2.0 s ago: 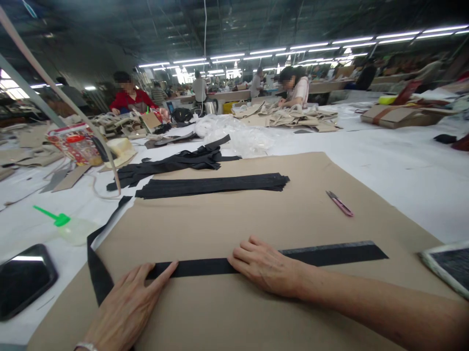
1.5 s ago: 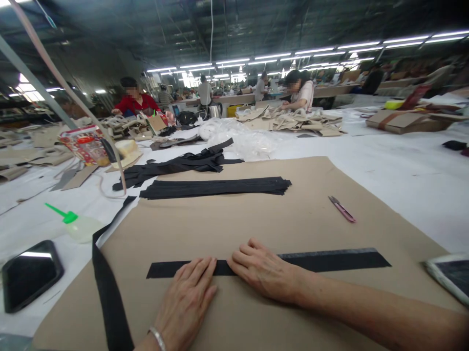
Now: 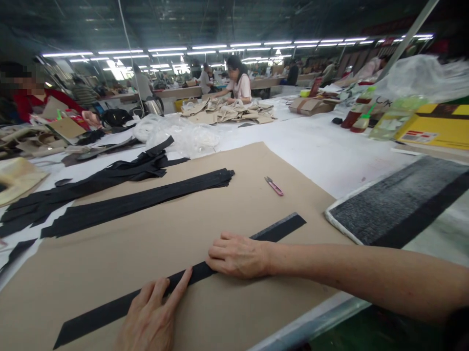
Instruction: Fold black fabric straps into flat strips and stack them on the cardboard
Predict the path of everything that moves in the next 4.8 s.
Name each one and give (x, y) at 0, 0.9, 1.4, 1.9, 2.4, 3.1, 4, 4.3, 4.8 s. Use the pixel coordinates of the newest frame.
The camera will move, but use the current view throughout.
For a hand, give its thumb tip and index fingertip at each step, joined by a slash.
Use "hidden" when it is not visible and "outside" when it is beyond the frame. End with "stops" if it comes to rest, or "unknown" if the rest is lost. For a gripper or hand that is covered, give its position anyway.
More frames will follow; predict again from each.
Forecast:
black fabric strap: (204, 270) (222, 264) (242, 255) (248, 253) (258, 249) (265, 245) (276, 242) stops
left hand: (158, 304)/(190, 269) (178, 282)/(198, 257) (230, 270)/(243, 251) (228, 266)/(252, 246) (242, 257)/(257, 245) (264, 255)/(277, 236) (271, 250)/(285, 236) stops
right hand: (216, 266)/(218, 265) (250, 254)/(248, 253) (257, 252)/(258, 252) (274, 246)/(272, 246) (286, 242)/(281, 241) (298, 237)/(289, 234) (314, 235)/(306, 230) (313, 234)/(307, 231) (316, 231)/(304, 225)

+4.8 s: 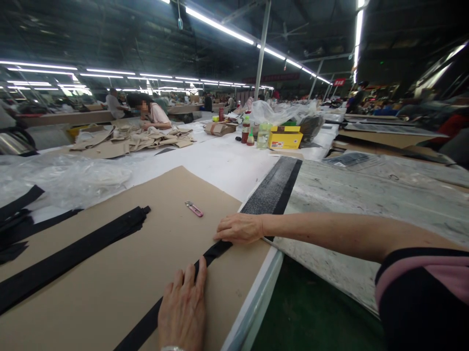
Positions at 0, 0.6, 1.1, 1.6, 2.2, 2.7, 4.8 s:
black fabric strap: (193, 272) (193, 270) (193, 269) (195, 269) (194, 269) (188, 278) outside
right hand: (224, 241)/(216, 240) (223, 241)/(219, 243) (227, 243)/(221, 242) (231, 236)/(219, 234) (240, 240)/(221, 240) (228, 252)/(210, 249) (167, 257)/(167, 259)

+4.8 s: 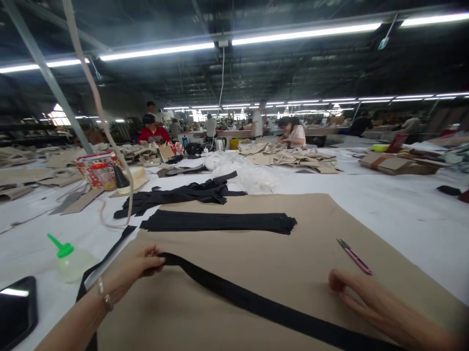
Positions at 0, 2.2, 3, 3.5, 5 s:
black fabric strap: (251, 301) (214, 220) (222, 218) (216, 217) (309, 233)
left hand: (168, 257)/(164, 259) (203, 225)/(202, 216) (219, 226)/(217, 213) (222, 226)/(218, 213) (399, 338)/(401, 312)
right hand: (339, 294)/(331, 292) outside (281, 213)/(283, 213) (278, 205)/(278, 207) outside

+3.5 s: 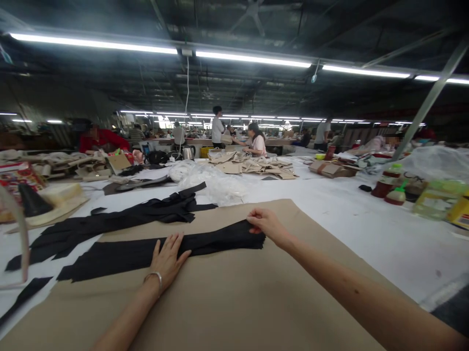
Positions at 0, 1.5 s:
black fabric strap: (176, 245) (281, 250)
left hand: (188, 251)/(183, 234) outside/(365, 319)
right hand: (248, 218)/(248, 221) outside

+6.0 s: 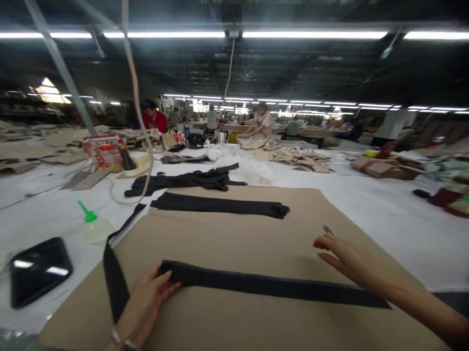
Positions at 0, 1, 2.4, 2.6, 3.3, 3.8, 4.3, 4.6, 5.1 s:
black fabric strap: (267, 286) (251, 285) (244, 282) (244, 283) (241, 283) (240, 283) (239, 283) (242, 284) (243, 285)
left hand: (171, 275)/(170, 266) (152, 265)/(152, 260) (141, 286)/(149, 270) (141, 287)/(148, 272) (140, 286)/(148, 271) (138, 287)/(147, 270) (136, 284)/(149, 269) (136, 281)/(148, 271) (142, 280)/(157, 267)
right hand: (319, 254)/(313, 251) (164, 276)/(165, 271) (160, 266)/(153, 264) (159, 265)/(153, 264) (158, 271)/(151, 271) (155, 273)/(148, 270) (159, 271)/(153, 268) (166, 271)/(166, 274) (174, 276)/(174, 277)

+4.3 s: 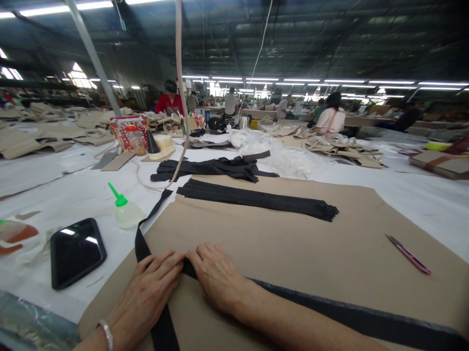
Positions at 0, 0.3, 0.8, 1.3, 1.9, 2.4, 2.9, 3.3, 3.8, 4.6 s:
black fabric strap: (299, 302) (302, 303) (302, 303) (303, 303) (302, 305) (307, 310) (316, 312) (316, 311) (306, 309) (310, 319)
left hand: (175, 279)/(187, 264) (175, 276)/(186, 266) (182, 277)/(195, 263) (192, 286)/(210, 267) (196, 284)/(209, 268) (210, 292)/(227, 273) (248, 319)/(259, 285) (224, 291)/(232, 262) (251, 311)/(269, 291) (249, 309)/(283, 299)
right hand: (198, 268)/(192, 264) (206, 269)/(206, 272) (216, 277)/(216, 278) (231, 284)/(230, 285) (262, 296)/(257, 298) (275, 303)/(272, 304) (274, 305)/(267, 299) (275, 305)/(274, 308) (291, 311)/(294, 315) (331, 329)/(329, 331)

